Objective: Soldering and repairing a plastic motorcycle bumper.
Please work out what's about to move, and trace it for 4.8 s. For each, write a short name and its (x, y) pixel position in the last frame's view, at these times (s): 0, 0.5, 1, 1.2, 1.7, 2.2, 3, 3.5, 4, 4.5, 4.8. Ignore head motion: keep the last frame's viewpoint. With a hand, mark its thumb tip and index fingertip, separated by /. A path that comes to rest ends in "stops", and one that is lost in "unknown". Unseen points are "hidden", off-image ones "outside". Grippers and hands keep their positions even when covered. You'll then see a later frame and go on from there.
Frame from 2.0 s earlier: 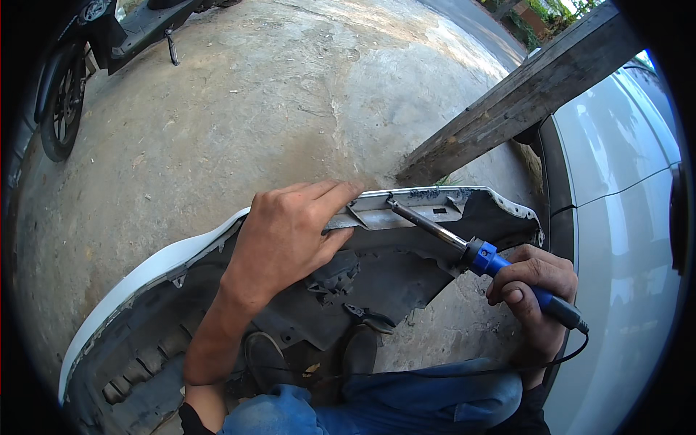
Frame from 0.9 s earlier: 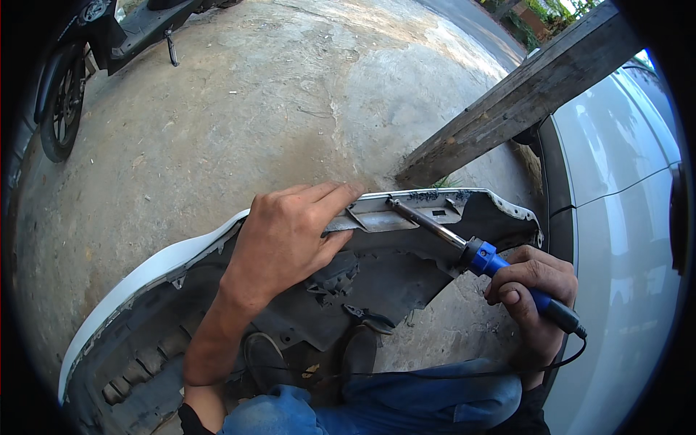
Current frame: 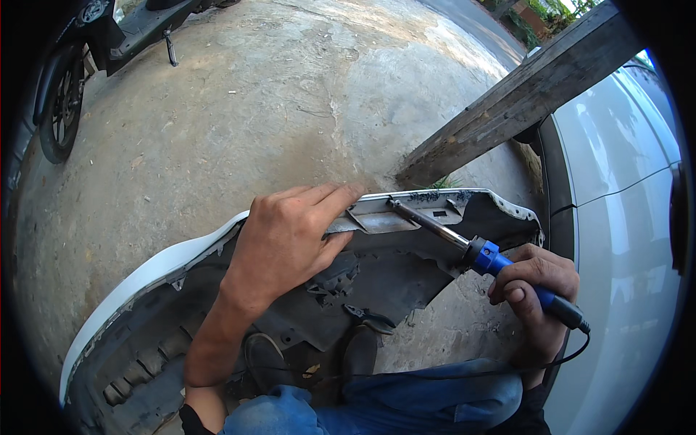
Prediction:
blue-handled soldering iron: (487, 258) (501, 245) (497, 237) (501, 230) (500, 223) stops
right hand: (496, 295)/(491, 278) (537, 257)/(524, 228) (529, 248)/(523, 226) (535, 240)/(527, 219) (536, 231)/(526, 211) (540, 227)/(527, 207) (540, 227)/(525, 209) stops

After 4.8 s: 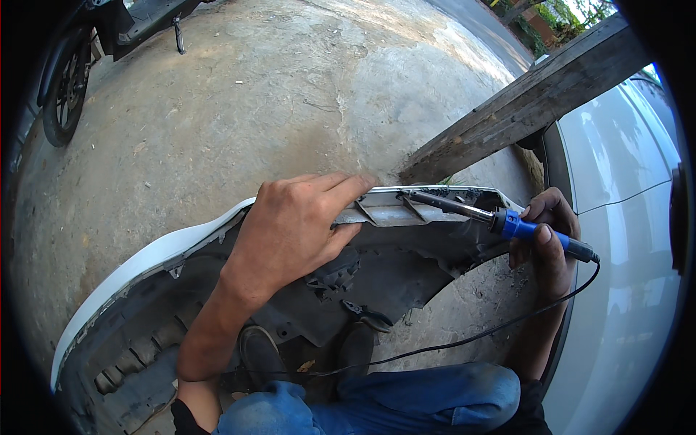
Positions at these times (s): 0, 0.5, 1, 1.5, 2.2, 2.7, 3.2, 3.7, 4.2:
blue-handled soldering iron: (507, 223) (507, 223) (509, 223) (505, 223) (507, 222) (507, 222) (532, 225) (549, 301) (531, 309)
left hand: (350, 227)/(366, 182) (350, 226)/(366, 182) (350, 226)/(366, 182) (350, 226)/(364, 181) (350, 226)/(366, 182) (351, 227)/(365, 180) (346, 226)/(364, 179) (340, 243)/(372, 181) (335, 248)/(383, 184)
right hand: (544, 229)/(528, 213) (547, 228)/(532, 211) (546, 228)/(532, 212) (542, 230)/(527, 211) (544, 227)/(530, 210) (546, 228)/(530, 210) (564, 238)/(546, 218) (530, 333)/(536, 316) (513, 323)/(523, 316)

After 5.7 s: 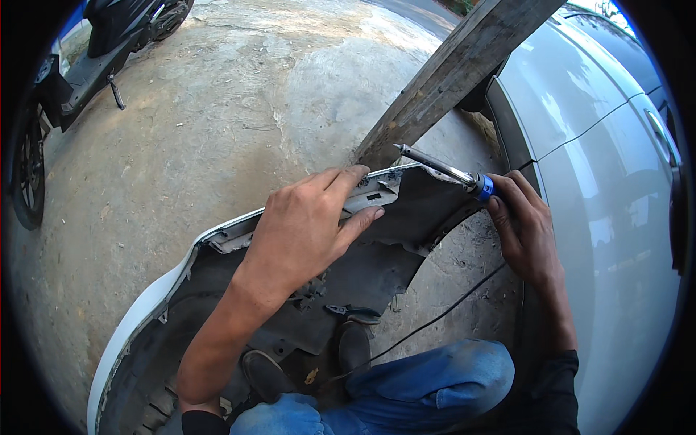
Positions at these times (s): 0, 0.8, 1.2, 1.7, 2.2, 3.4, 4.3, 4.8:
left hand: (378, 215)/(358, 172) (381, 221)/(366, 178) (382, 221)/(368, 176) (381, 222)/(367, 178) stops

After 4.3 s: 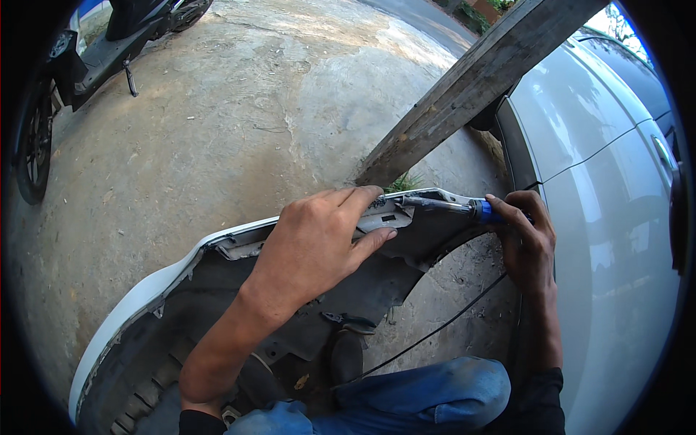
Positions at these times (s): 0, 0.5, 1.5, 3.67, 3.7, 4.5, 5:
left hand: (388, 237)/(374, 194) (388, 236)/(372, 193) (387, 236)/(373, 194) (389, 235)/(368, 178) (387, 235)/(365, 177) stops

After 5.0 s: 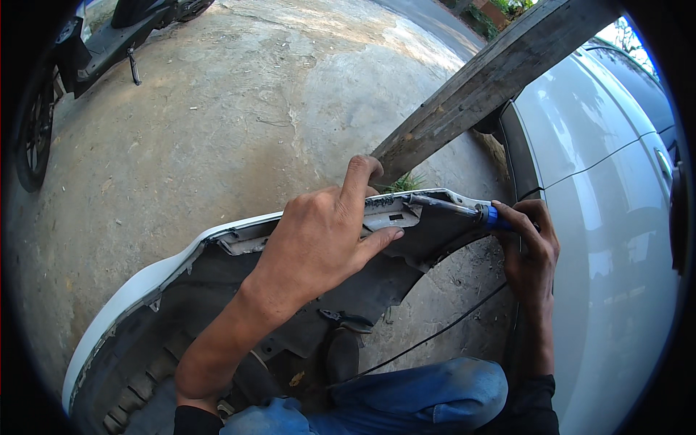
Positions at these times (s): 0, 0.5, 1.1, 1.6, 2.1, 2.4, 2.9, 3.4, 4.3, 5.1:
blue-handled soldering iron: (488, 216) (476, 214) (488, 218) (482, 217) (482, 214) (512, 226) (452, 319) (403, 342) (412, 338) (412, 338)
dark-handled cutting pliers: (346, 319) (346, 319) (346, 319) (346, 319) (346, 319) (346, 319) (346, 319) (346, 319) (346, 319) (369, 304)
left hand: (395, 233)/(370, 173) (396, 234)/(369, 174) (393, 232)/(368, 173) (392, 232)/(368, 172) (395, 231)/(369, 172) (388, 232)/(377, 174) (370, 229)/(396, 187) (269, 263)/(241, 245) (169, 335)/(179, 361) (308, 331)/(309, 317)
right hand: (498, 229)/(497, 204) (490, 229)/(486, 202) (494, 233)/(493, 207) (490, 232)/(489, 206) (491, 231)/(488, 204) (506, 240)/(514, 217) (449, 319)/(446, 320) (397, 345)/(401, 347) (373, 334)/(379, 326) (359, 303)/(370, 291)

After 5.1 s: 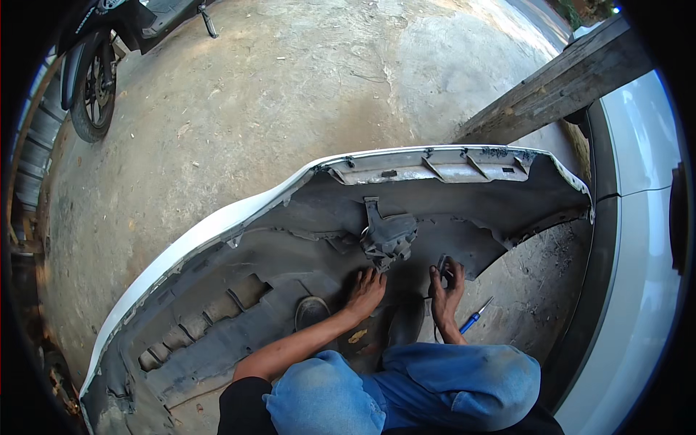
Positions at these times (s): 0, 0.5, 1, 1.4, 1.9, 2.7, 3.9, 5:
dark-handled cutting pliers: (446, 272) (435, 265) (397, 294) (394, 290) (406, 278) (419, 283) (443, 287) (455, 276)
small piece of wire mesh: hidden (367, 281) (364, 279) (376, 283) (383, 283) (394, 281) (412, 282) (414, 279)
left hand: (376, 290)/(380, 276) (367, 285)/(368, 278) (364, 277)/(373, 269) (373, 277)/(383, 272) (380, 289)/(375, 285) (392, 281)/(386, 278) (404, 287)/(400, 274) (409, 282)/(403, 268)
right hand: (434, 270)/(446, 259) (420, 271)/(424, 260) (377, 308)/(376, 284) (381, 296)/(382, 276) (384, 285)/(390, 274) (400, 284)/(408, 266) (410, 282)/(426, 266) (417, 277)/(421, 268)

